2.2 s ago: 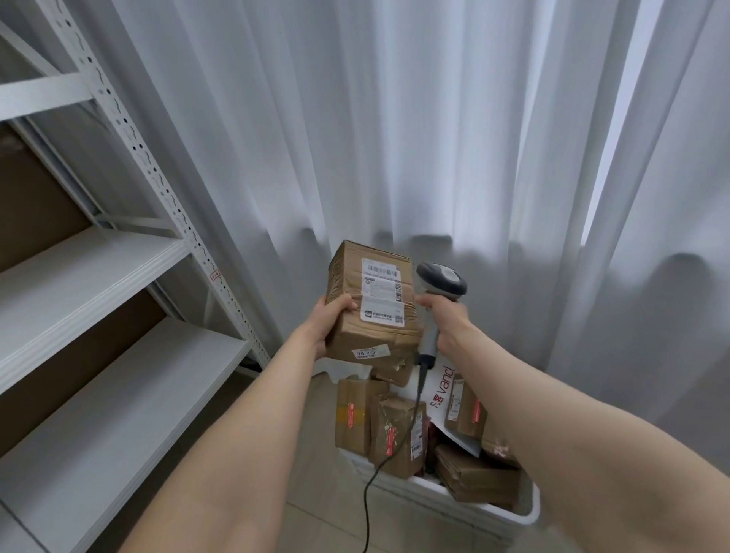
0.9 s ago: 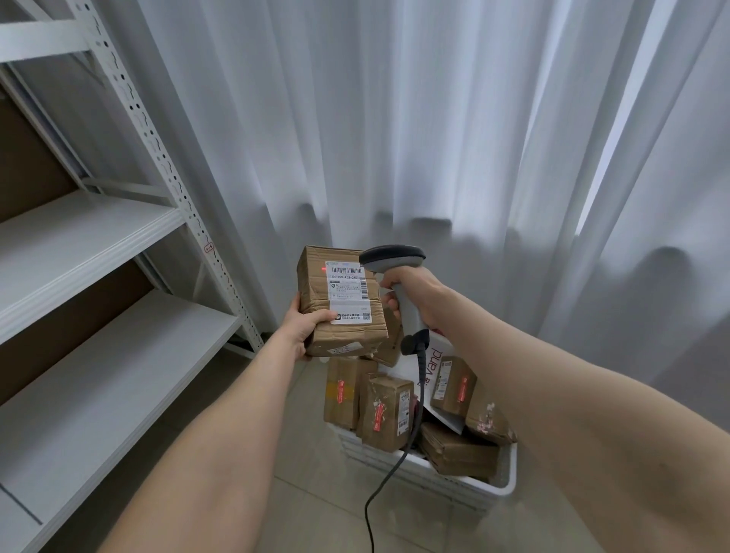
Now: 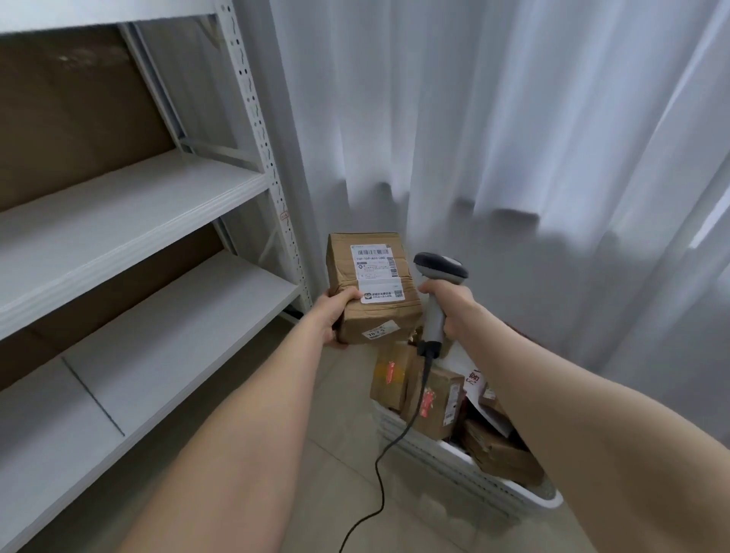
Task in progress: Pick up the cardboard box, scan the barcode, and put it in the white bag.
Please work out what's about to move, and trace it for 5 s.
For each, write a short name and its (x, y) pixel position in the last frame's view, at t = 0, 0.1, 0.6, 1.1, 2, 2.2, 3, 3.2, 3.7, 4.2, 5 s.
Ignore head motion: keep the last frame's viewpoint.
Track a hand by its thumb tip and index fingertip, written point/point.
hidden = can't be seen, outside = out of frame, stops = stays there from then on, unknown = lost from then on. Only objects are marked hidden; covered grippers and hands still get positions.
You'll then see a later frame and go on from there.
gray corded barcode scanner: (437, 292) (412, 303) (282, 435) outside outside outside outside outside outside outside (617, 434)
large cardboard box with white label and small sticker: (372, 286) (354, 295) (226, 400) (42, 544) outside outside outside outside outside hidden hidden
left hand: (365, 295)/(349, 295) (343, 306)/(330, 308) (184, 472)/(175, 459) outside outside outside outside outside outside (265, 539)/(269, 494) (556, 398)/(540, 381)
right hand: (413, 290)/(428, 290) (387, 303)/(399, 304) (244, 451)/(268, 435) outside outside outside outside outside outside outside (592, 422)/(592, 421)

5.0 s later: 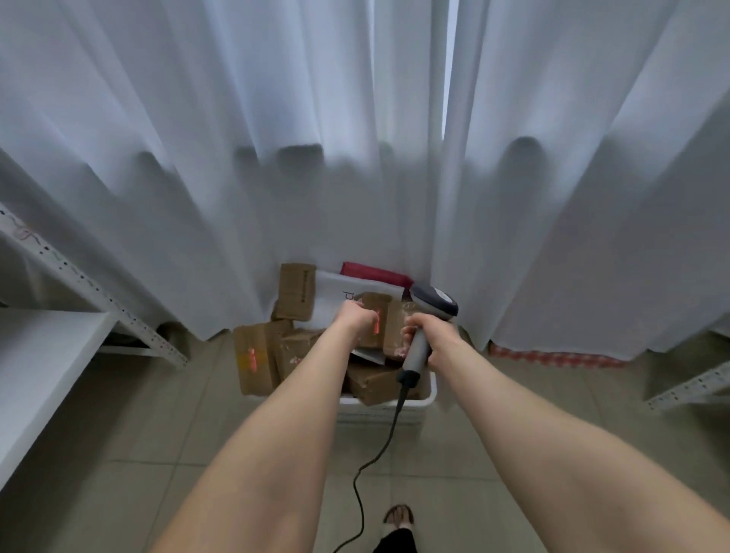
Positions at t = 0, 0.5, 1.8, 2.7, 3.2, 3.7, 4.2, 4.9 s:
gray corded barcode scanner: (424, 326) (445, 310) (403, 224) (344, 288) (175, 390) (65, 461) (32, 472) outside
taped cardboard box with white label: (398, 330) (409, 327) (354, 245) (264, 297) (131, 381) (62, 426) (26, 445) outside
left hand: (373, 317)/(361, 307) (420, 315)/(388, 302) (344, 210)/(328, 216) (250, 327)/(227, 310) (97, 419)/(55, 389) (4, 473)/outside outside outside
right hand: (404, 325)/(405, 324) (431, 311)/(434, 312) (386, 228)/(390, 226) (305, 298)/(313, 292) (127, 410)/(136, 409) (1, 494)/(16, 485) outside outside

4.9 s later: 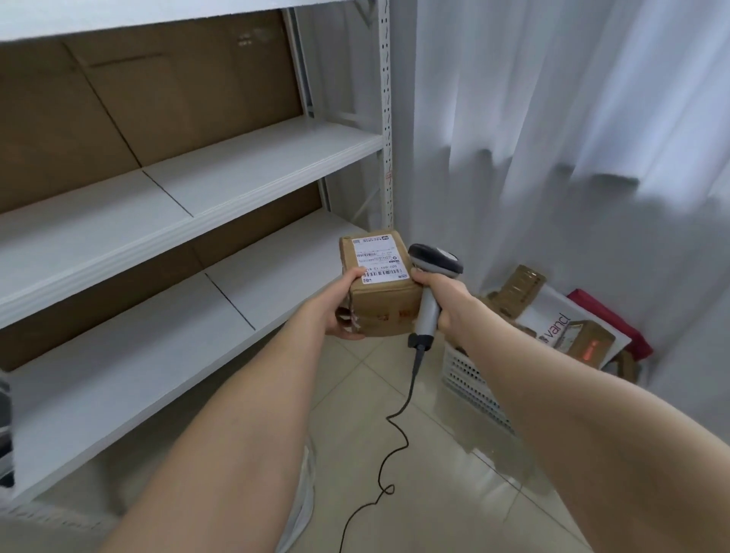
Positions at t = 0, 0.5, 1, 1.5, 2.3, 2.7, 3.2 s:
gray corded barcode scanner: (431, 286) (318, 364) (221, 419) (257, 447) (275, 452) (276, 412) (335, 365)
taped cardboard box with white label: (380, 283) (262, 368) (181, 416) (231, 452) (255, 466) (260, 475) (260, 475)
left hand: (372, 268)/(367, 295) (253, 367)/(251, 374) (169, 431)/(173, 420) (227, 471)/(229, 460) (248, 471)/(250, 470) (241, 416)/(243, 411) (291, 341)/(301, 332)
right hand: (400, 273)/(415, 281) (283, 375)/(303, 366) (197, 425)/(208, 419) (246, 455)/(249, 449) (265, 459)/(269, 454) (265, 414)/(267, 412) (318, 358)/(324, 359)

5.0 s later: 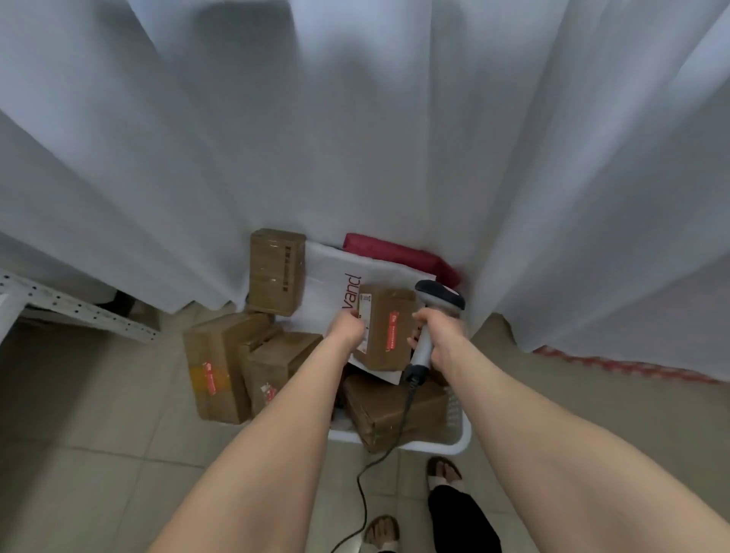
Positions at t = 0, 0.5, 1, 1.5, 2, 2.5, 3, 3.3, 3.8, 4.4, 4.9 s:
gray corded barcode scanner: (431, 320) (418, 315) (426, 289) (409, 233) (430, 442) hidden hidden hidden hidden hidden hidden
cardboard box with red-marked label and red sticker: (384, 327) (385, 326) (367, 293) (295, 233) (97, 523) hidden hidden hidden hidden hidden hidden
left hand: (359, 322)/(359, 314) (364, 297)/(368, 314) (343, 267)/(347, 278) (253, 191)/(271, 217) unknown
right hand: (408, 317)/(416, 319) (402, 313)/(411, 316) (401, 277)/(407, 283) (360, 179)/(372, 218) (244, 402)/(318, 370) unknown

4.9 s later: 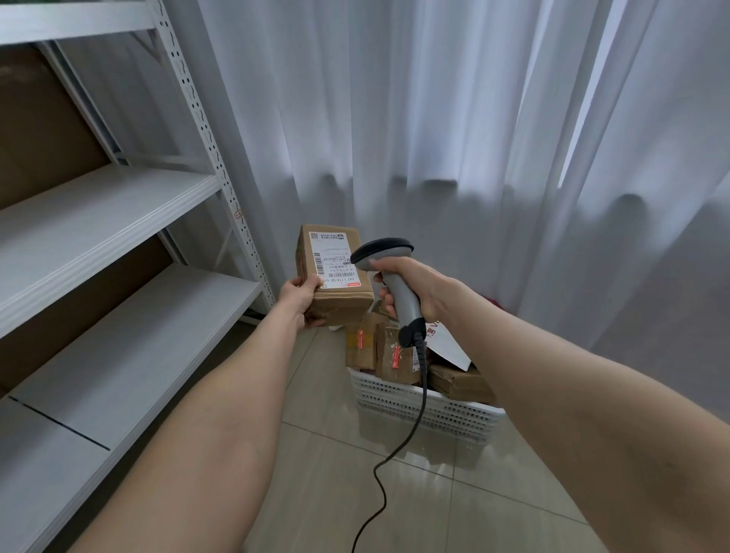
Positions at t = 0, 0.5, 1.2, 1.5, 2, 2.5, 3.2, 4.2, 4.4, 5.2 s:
gray corded barcode scanner: (395, 280) (395, 279) (392, 277) (389, 277) (384, 277) (367, 298) (206, 475) outside outside outside
cardboard box with red-marked label and red sticker: (334, 274) (333, 272) (330, 271) (328, 271) (326, 271) (305, 309) (134, 510) outside outside outside
left hand: (323, 279)/(310, 279) (321, 280)/(308, 279) (318, 280)/(304, 278) (317, 279)/(304, 277) (315, 279)/(302, 276) (286, 302)/(287, 318) (104, 520)/(111, 531) outside outside outside
right hand: (366, 269)/(373, 284) (374, 282)/(377, 284) (371, 279)/(373, 283) (366, 277)/(370, 282) (361, 278)/(364, 282) (339, 290)/(351, 301) (152, 489)/(196, 476) outside outside outside

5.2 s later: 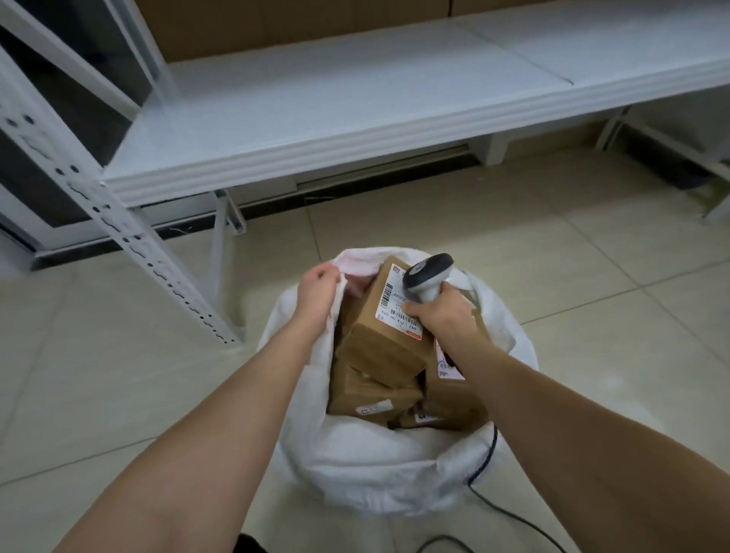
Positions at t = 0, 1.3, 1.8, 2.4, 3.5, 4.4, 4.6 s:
gray corded barcode scanner: (431, 296) (449, 342) (486, 305) (398, 303) (398, 312) (410, 349) (406, 349)
cardboard box with red-marked label and red sticker: (390, 323) (388, 326) (423, 314) (366, 327) (351, 329) (323, 331) (317, 332)
white woven bag: (397, 385) (397, 385) (444, 399) (415, 386) (422, 386) stops
left hand: (336, 275)/(342, 281) (355, 310)/(366, 346) (375, 278)/(370, 289) (340, 298)/(339, 301) (365, 293)/(336, 272) (353, 329)/(301, 289) (350, 336)/(294, 289)
right hand: (401, 304)/(424, 294) (432, 329)/(457, 337) (463, 301)/(469, 304) (363, 296)/(390, 294) (377, 317)/(389, 309) (392, 351)/(404, 351) (389, 351)/(400, 352)

